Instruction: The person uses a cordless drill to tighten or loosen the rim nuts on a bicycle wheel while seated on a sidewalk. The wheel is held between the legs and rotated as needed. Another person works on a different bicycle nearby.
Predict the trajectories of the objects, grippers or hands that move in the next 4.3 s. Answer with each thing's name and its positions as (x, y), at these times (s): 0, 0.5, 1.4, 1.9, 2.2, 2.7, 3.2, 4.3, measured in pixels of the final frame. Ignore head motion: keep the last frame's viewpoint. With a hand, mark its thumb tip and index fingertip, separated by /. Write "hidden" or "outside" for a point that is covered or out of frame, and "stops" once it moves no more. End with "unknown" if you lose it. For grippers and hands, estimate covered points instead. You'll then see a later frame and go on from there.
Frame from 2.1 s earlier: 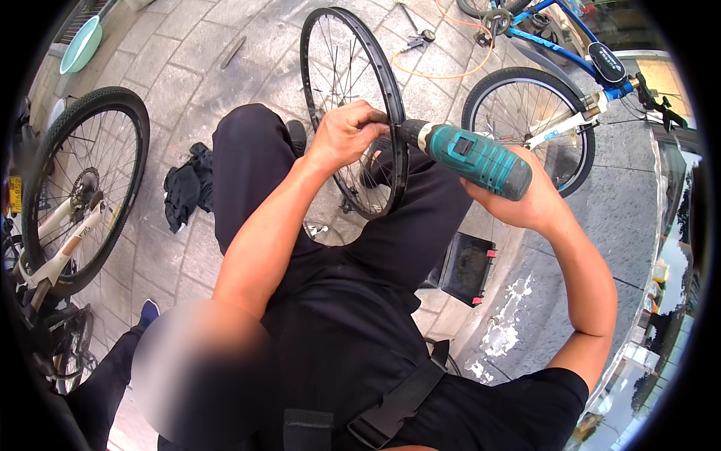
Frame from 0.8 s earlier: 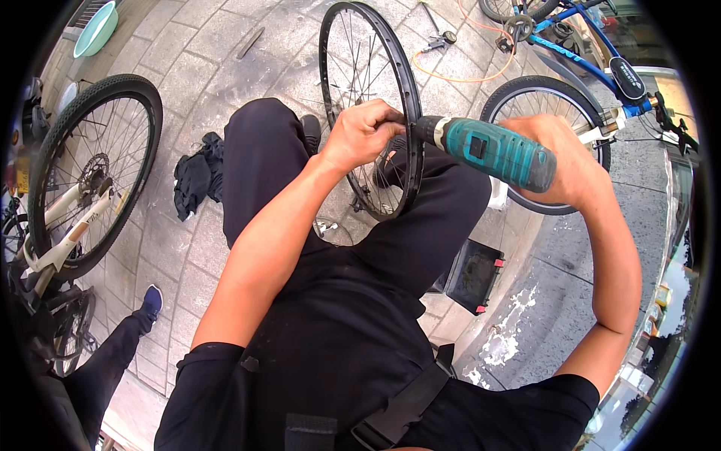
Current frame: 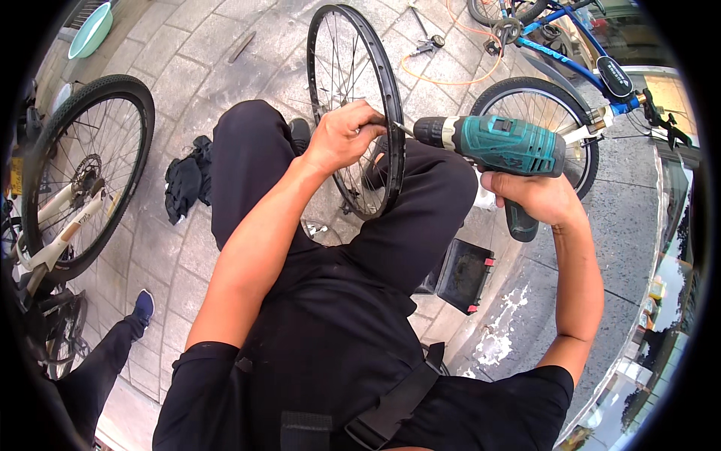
teal cordless drill: (498, 144) (498, 147) (461, 163) (457, 167) (511, 171) (385, 196) hidden hidden
black spoked bicycle wheel without tire: (355, 110) (360, 123) (316, 102) (316, 104) (327, 101) (285, 98) (334, 82) (341, 90)
left hand: (378, 129)/(381, 125) (365, 115)/(365, 108) (304, 47)/(307, 56) (309, 52)/(310, 63) (313, 48)/(313, 59) (266, 40)/(264, 51) (321, 59)/(307, 67) (347, 89)/(340, 86)
right hand: (488, 181)/(487, 169) (476, 175)/(472, 161) (446, 169)/(446, 170) (443, 172)/(444, 172) (493, 174)/(497, 171) (377, 210)/(386, 210) (391, 225)/(399, 226) (402, 171)/(412, 166)

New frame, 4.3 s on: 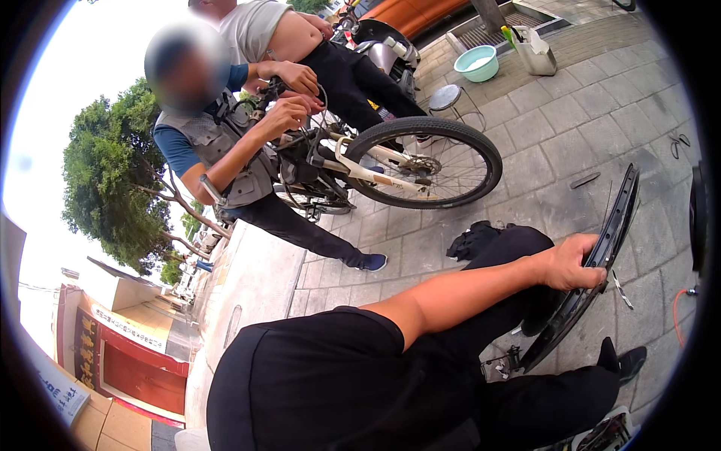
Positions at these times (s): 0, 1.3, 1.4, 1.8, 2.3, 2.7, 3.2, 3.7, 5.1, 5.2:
teal cordless drill: hidden (628, 412) (640, 389) (661, 354) hidden (562, 374) (546, 380) (534, 369) (499, 364) (494, 362)
black spoked bicycle wheel without tire: (586, 271) (557, 255) (533, 247) stops
small metal screwdriver bit: hidden hidden hidden hidden (564, 289) (512, 215) (507, 238) (501, 236) (520, 254) (526, 251)
left hand: (600, 277)/(600, 271) (607, 318)/(609, 281) (600, 331)/(606, 306) (579, 373)/(589, 361) (553, 301)/(575, 283) (506, 215)/(515, 202) (500, 239)/(512, 221) (500, 242)/(509, 229) (525, 253)/(555, 250) (527, 253)/(554, 252)
right hand: (589, 405)/(599, 410) outside/(585, 408) (559, 437)/(594, 389) (581, 411)/(619, 354) (558, 423)/(617, 371) (505, 386)/(561, 346) (487, 390)/(536, 346) (492, 371)/(519, 346) (481, 361)/(494, 355) (491, 355)/(504, 353)

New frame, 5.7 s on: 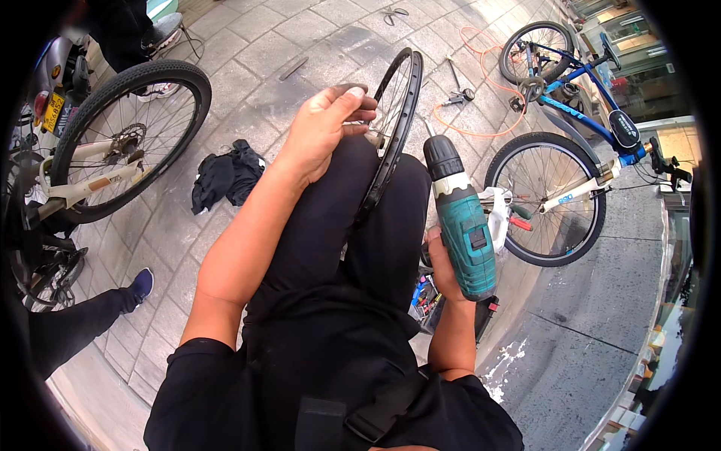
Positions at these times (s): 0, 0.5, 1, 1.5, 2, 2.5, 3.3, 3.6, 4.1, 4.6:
teal cordless drill: (462, 223) (484, 238) (486, 215) (489, 218) (482, 223) (484, 215) (494, 203) stops
black spoked bicycle wheel without tire: (390, 130) (390, 141) (390, 155) (376, 160) stops
small metal screwdriver bit: (428, 127) (458, 150) (427, 150) (427, 168) stops
left hand: (353, 87)/(369, 94) (414, 124)/(403, 128) (413, 130)/(413, 129) (404, 175)/(405, 164) (399, 175)/(397, 172) (397, 176)/(396, 171) (401, 177)/(398, 173) (406, 178)/(399, 177) (399, 177)/(399, 172) (405, 177)/(404, 175)
right hand: (431, 235)/(435, 229) (456, 245)/(456, 241) (463, 238)/(466, 216) (472, 242)/(473, 229) (469, 248)/(470, 231) (473, 242)/(471, 223) (480, 227)/(471, 226) (481, 230)/(474, 215) (481, 229)/(474, 217) (511, 214)/(495, 183)

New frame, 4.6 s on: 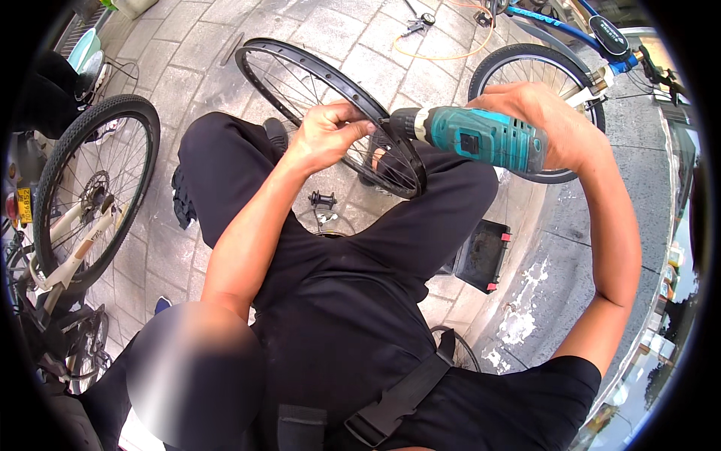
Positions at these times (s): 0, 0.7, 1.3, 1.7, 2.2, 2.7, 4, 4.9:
teal cordless drill: (475, 136) (472, 120) (466, 117) (469, 122) (469, 121) (471, 120) (466, 115) (459, 96)
small metal screwdriver bit: (385, 121) hidden hidden hidden hidden hidden (370, 113) (365, 112)
right hand: (504, 150)/(477, 116) (496, 119)/(495, 94) (497, 130)/(450, 70) (497, 137)/(477, 99) (499, 137)/(497, 108) (508, 135)/(498, 106) (490, 143)/(483, 118) (480, 126)/(477, 111)

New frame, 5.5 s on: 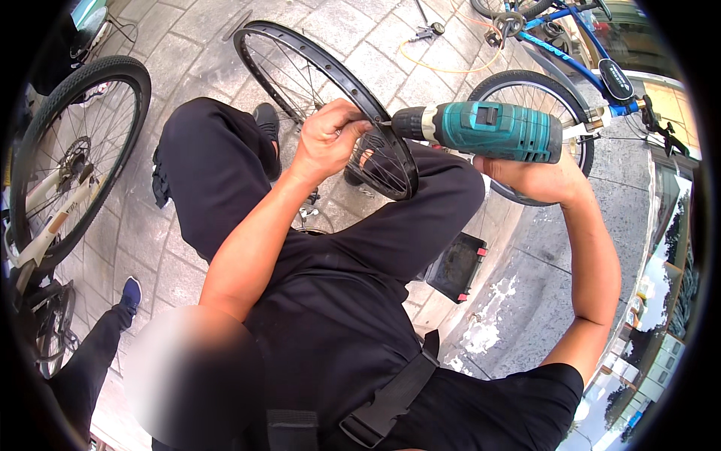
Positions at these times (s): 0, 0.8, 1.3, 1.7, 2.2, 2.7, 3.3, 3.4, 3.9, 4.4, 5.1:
teal cordless drill: (484, 130) (488, 136) (489, 139) (491, 126) (433, 127) (414, 131) (420, 124) (419, 124) (416, 125) (421, 117) (420, 119)
small metal screwdriver bit: (385, 123) (389, 117) (391, 119) (403, 69) (388, 60) (376, 61) (379, 59) (379, 59) (381, 56) (378, 59) (376, 60)
left hand: (365, 126)/(365, 125) (371, 124)/(373, 118) (372, 122)/(376, 116) (372, 119)/(374, 118) (365, 124)/(365, 112) (364, 120)/(359, 113) (365, 120)/(365, 113) (365, 122)/(360, 117) (359, 116)/(361, 117) (365, 111)/(367, 106) (365, 110)/(367, 111)
right hand: (482, 165)/(477, 145) (488, 165)/(487, 150) (489, 166)/(488, 153) (470, 151)/(473, 131) (408, 139)/(418, 127) (387, 152)/(411, 135) (391, 145)/(412, 133) (391, 144)/(411, 133) (387, 146)/(413, 130) (390, 144)/(407, 131) (391, 143)/(406, 125)

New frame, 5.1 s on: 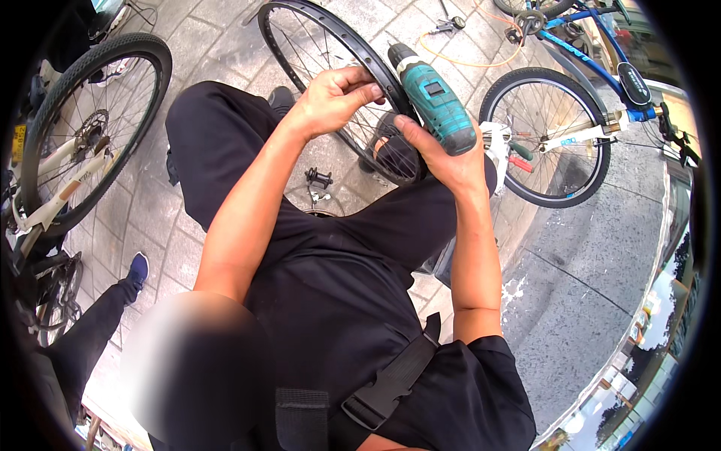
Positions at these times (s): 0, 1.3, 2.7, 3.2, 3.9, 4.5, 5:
teal cordless drill: (433, 101) (430, 100) (392, 88) (385, 84) (389, 81) (384, 81) (390, 75)
black spoked bicycle wheel without tire: (342, 90) (339, 89) (343, 90) (349, 106) (346, 98) (333, 90) (328, 79)
left hand: (379, 91)/(381, 93) (372, 98)/(374, 100) (358, 97)/(335, 84) (354, 84)/(332, 77) (363, 84)/(341, 68) (341, 93)/(338, 87) (261, 46)/(270, 50)
right hand: (403, 123)/(419, 107) (401, 126)/(422, 112) (376, 122)/(395, 101) (372, 118)/(394, 104) (373, 119)/(396, 102) (367, 117)/(395, 97) (373, 112)/(401, 96)

